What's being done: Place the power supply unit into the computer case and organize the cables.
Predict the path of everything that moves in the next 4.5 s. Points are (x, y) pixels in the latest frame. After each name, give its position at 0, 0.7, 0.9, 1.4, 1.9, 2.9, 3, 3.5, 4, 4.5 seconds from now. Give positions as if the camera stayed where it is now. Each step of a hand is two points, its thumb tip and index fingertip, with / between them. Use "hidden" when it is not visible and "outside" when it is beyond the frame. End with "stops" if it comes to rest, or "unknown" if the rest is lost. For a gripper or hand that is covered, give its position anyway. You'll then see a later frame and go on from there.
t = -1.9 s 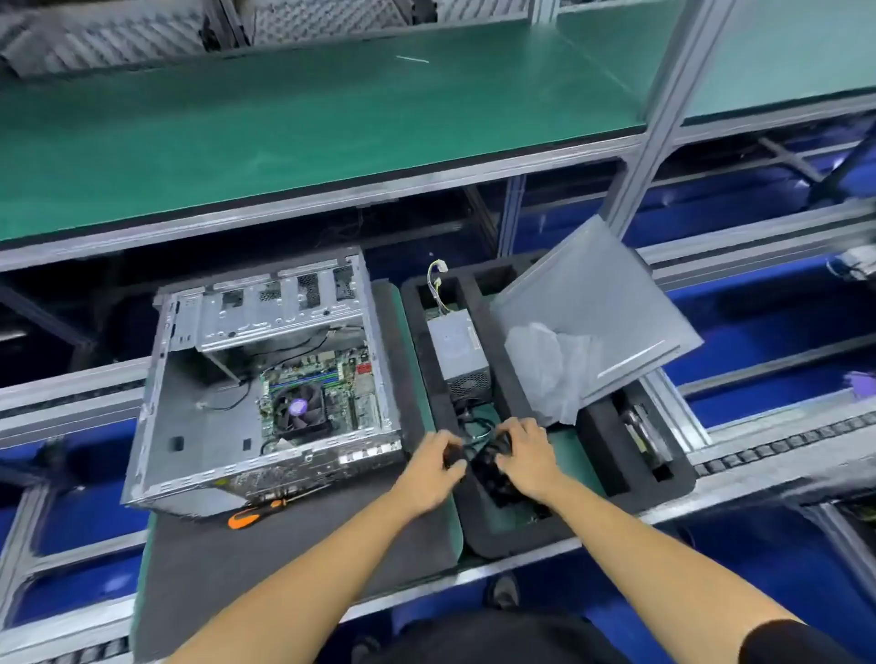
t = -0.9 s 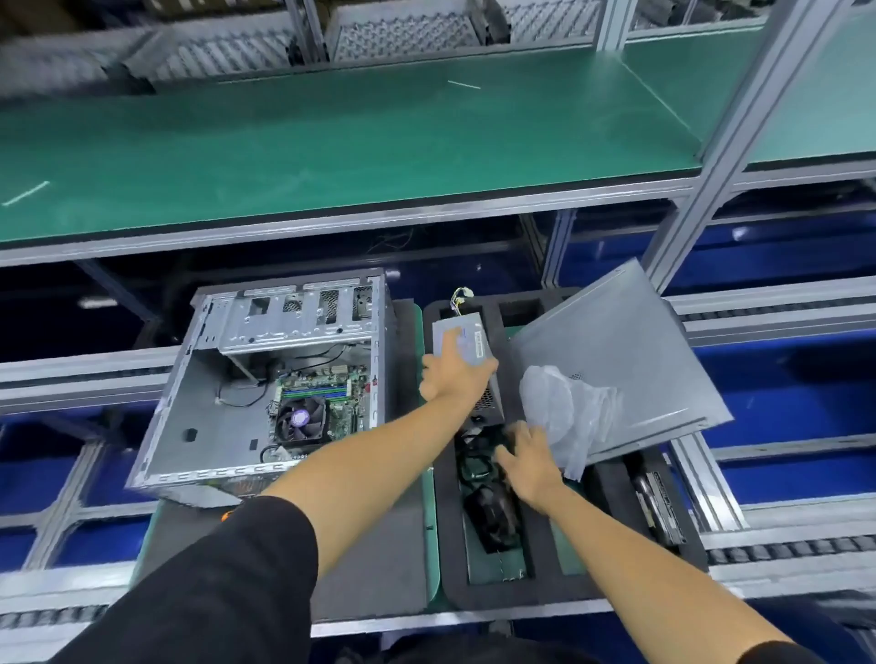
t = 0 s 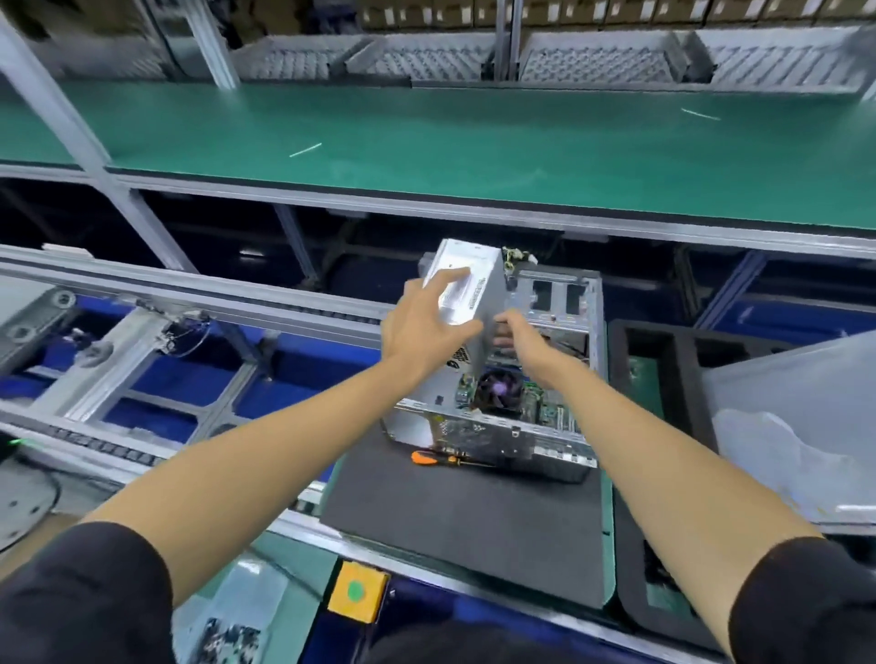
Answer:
silver power supply unit: (463, 294) (430, 336) (431, 345) (430, 352) (429, 351) (426, 354) stops
yellow and black power cable bundle: (516, 260) (465, 265) (462, 273) (471, 288) stops
left hand: (479, 320)/(470, 269) (454, 374)/(433, 317) (452, 378)/(431, 329) (427, 346)/(395, 324) (425, 335)/(401, 323) (439, 347)/(427, 323) (442, 349)/(431, 326) (446, 346)/(435, 333) (427, 396)/(441, 321) (428, 393)/(450, 323)
right hand: (493, 318)/(483, 327) (451, 342)/(434, 365) (443, 356)/(436, 366) (448, 353)/(465, 324) (431, 355)/(457, 332) (444, 336)/(449, 344) (445, 335)/(449, 344) (445, 336)/(452, 344) (463, 325)/(458, 333) (476, 329)/(474, 312)

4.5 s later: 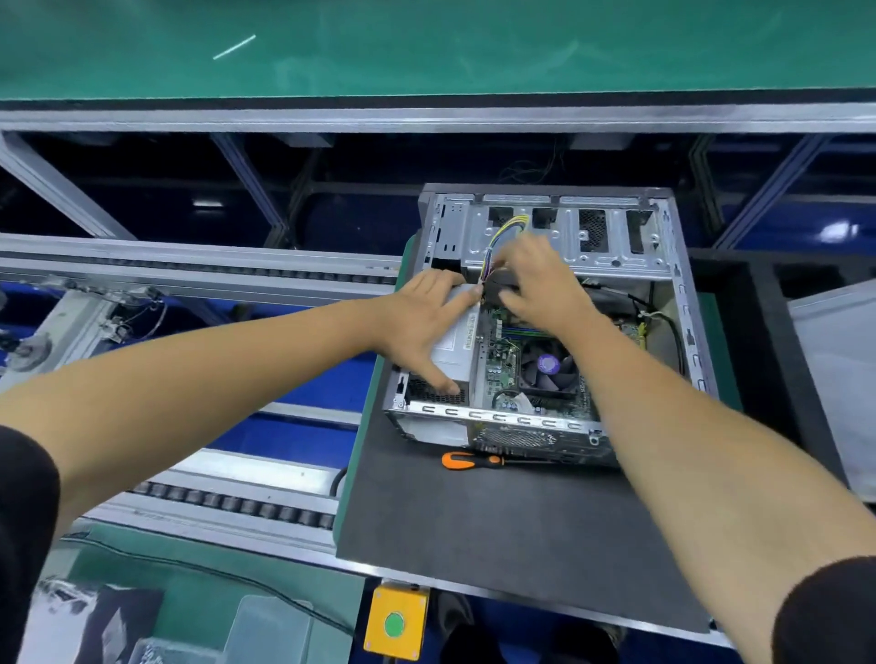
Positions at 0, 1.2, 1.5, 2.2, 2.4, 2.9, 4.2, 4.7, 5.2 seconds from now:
silver power supply unit: (453, 342) (441, 368) (442, 368) (440, 365) (442, 363) (443, 362) (438, 368) (436, 368) (438, 374)
yellow and black power cable bundle: (500, 238) (494, 245) (493, 243) (484, 247) stops
left hand: (456, 388)/(472, 284) (488, 316)/(451, 318) (483, 309)/(454, 319) (485, 312)/(440, 323) (482, 306)/(446, 322) (483, 304)/(471, 296) (424, 434)/(425, 372) stops
right hand: (507, 288)/(503, 266) (513, 268)/(504, 249) (509, 264)/(504, 251) (516, 314)/(500, 296) (495, 342)/(481, 326) (480, 357)/(489, 347) (448, 318)/(429, 329) (446, 341)/(448, 338) (446, 331)/(445, 340)

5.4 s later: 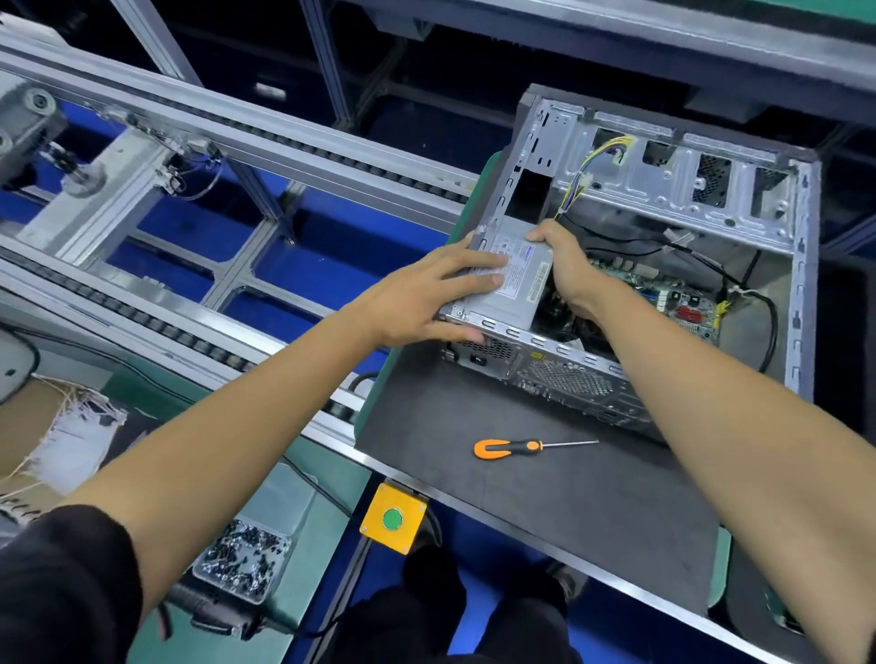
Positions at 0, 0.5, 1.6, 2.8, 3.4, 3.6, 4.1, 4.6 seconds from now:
silver power supply unit: (511, 275) (507, 274) (512, 273) (512, 274) (516, 276) (518, 275) (510, 301) (510, 301)
yellow and black power cable bundle: (589, 166) (589, 166) (589, 166) (589, 166) (589, 166) (589, 166) (603, 247) (643, 248)
left hand: (483, 330)/(500, 276) (488, 355)/(444, 262) (496, 355)/(451, 293) (512, 350)/(474, 294) (489, 285)/(505, 285) (494, 286)/(506, 282) (575, 243)/(547, 236) (645, 265)/(605, 262)
right hand: (527, 236)/(515, 253) (530, 230)/(531, 252) (532, 224)/(540, 242) (531, 231)/(514, 244) (576, 200)/(549, 240) (599, 188)/(602, 146) (629, 248)/(632, 235) (662, 270)/(650, 256)

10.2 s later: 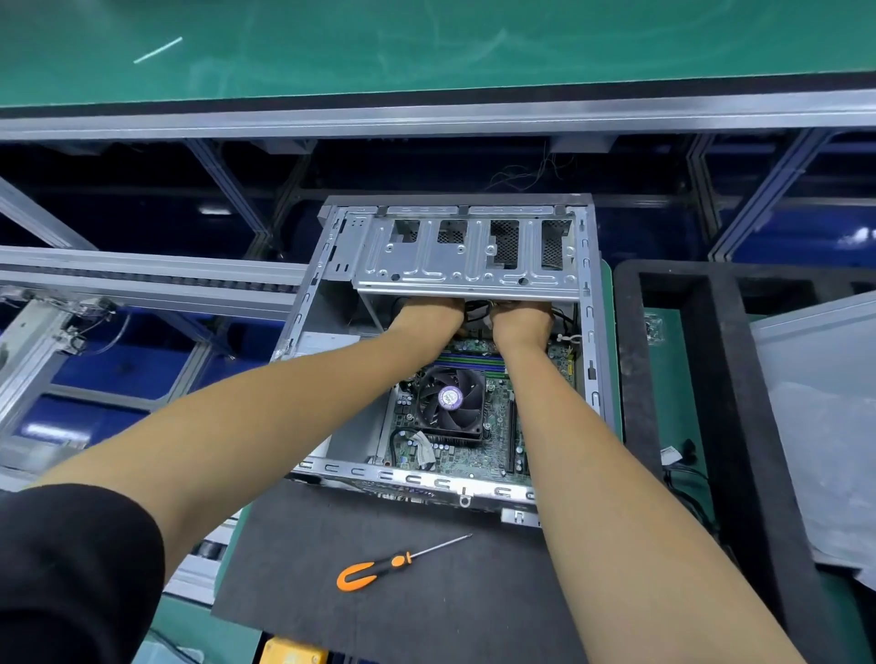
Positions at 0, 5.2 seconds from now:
yellow and black power cable bundle: (476, 315) (502, 320)
left hand: (429, 323)/(445, 318) (474, 288)/(473, 284)
right hand: (500, 315)/(503, 315) (513, 333)/(504, 338)

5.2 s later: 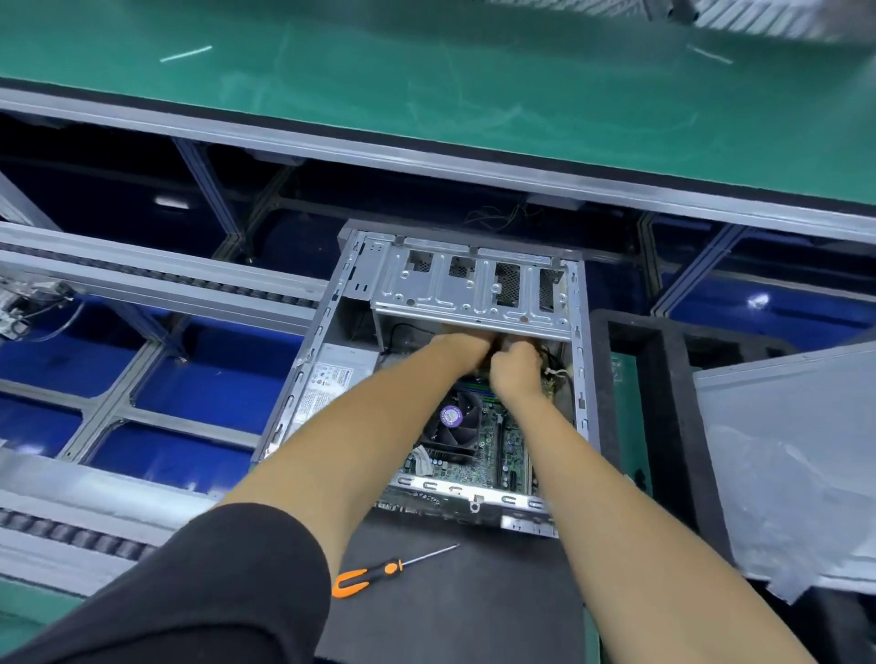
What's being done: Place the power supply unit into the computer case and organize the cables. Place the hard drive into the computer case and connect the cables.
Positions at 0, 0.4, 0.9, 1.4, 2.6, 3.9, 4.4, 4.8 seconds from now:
yellow and black power cable bundle: (493, 350) (463, 350) (427, 349) (427, 349) (427, 349) (427, 349) hidden hidden
hard drive with white label: hidden outside outside outside (797, 418) (494, 380) (483, 366) (489, 338)
black cooling fan: hidden hidden (689, 629) (711, 629) (684, 383) (423, 449) stops
left hand: (485, 321)/(479, 316) (509, 378)/(512, 359) (710, 464)/(707, 453) (728, 583)/(724, 558) (662, 356)/(658, 338) (465, 413)/(429, 409) (459, 371)/(442, 354) (447, 347)/(444, 356)
right hand: (505, 363)/(499, 366) (509, 397)/(491, 376) (783, 523)/(765, 501) outside (840, 390)/(852, 363) (531, 385)/(553, 379) (509, 369)/(561, 343) (564, 341)/(562, 324)

